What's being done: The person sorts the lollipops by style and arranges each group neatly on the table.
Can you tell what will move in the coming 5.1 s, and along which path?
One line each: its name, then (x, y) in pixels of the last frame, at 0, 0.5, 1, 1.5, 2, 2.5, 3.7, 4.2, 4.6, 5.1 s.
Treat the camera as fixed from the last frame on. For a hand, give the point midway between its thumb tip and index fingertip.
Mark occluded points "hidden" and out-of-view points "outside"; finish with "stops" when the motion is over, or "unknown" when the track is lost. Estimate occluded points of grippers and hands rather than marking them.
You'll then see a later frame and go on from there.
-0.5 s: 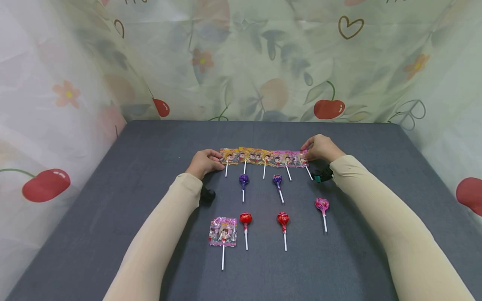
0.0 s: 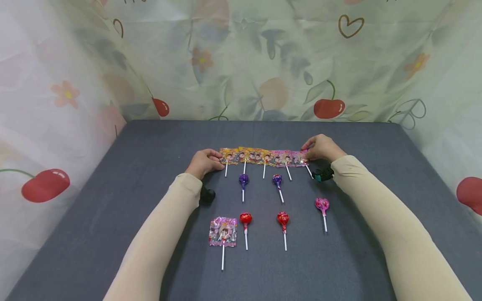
flat lollipop in pink packet: (223, 234) (223, 234) (223, 234) (223, 234) (223, 234) (223, 234) (222, 232) (222, 226) (229, 220) (279, 148)
right hand: (300, 153) (301, 153) (301, 152) (294, 134) (257, 149) (223, 212) (220, 224) (219, 217) (227, 209) (275, 144)

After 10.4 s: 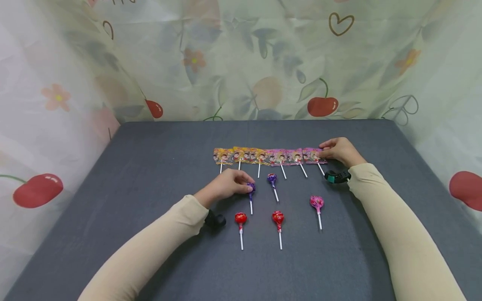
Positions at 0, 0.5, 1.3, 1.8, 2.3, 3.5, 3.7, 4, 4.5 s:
round purple lollipop: (273, 182) (273, 182) (273, 182) (273, 182) (273, 182) (264, 185) (261, 189) (260, 194) (260, 195)
right hand: (315, 151) (315, 151) (311, 141) (281, 144) (266, 171) (260, 179) (258, 183) (257, 187) (257, 188)

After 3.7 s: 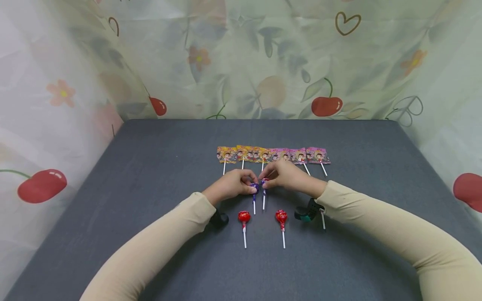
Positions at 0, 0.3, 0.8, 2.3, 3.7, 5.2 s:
round red lollipop: (282, 221) (282, 221) (282, 221) (282, 221) (282, 221) (278, 191)
right hand: (261, 182) (260, 186) (261, 187) (267, 176) (277, 212) (274, 185)

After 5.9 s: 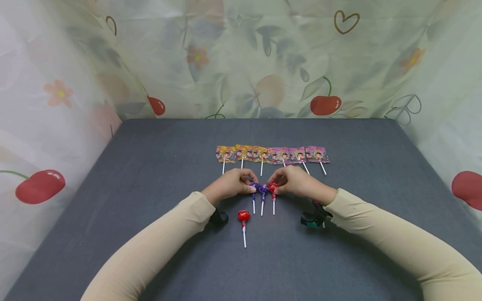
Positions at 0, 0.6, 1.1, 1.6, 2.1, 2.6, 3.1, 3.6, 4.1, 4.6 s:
round red lollipop: (243, 221) (243, 221) (243, 221) (243, 221) (243, 221) (243, 221) (244, 221) (250, 213) (276, 185) (284, 190)
right hand: (271, 187) (270, 187) (270, 187) (268, 184) (253, 194) (241, 211) (239, 215) (246, 207) (272, 180) (280, 183)

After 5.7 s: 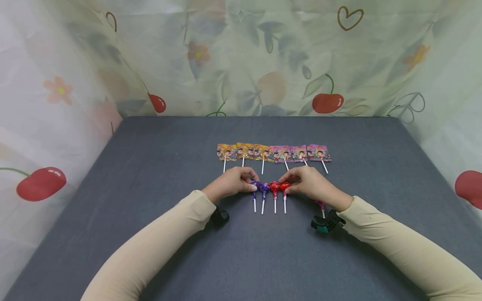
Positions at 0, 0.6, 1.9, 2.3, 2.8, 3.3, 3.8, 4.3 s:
round pink lollipop: (322, 206) (322, 206) (322, 206) (322, 206) (322, 204) (321, 202) (310, 189) (300, 190)
right hand: (280, 185) (280, 185) (305, 180) (308, 191) (311, 195) (310, 193) (301, 181) (292, 182)

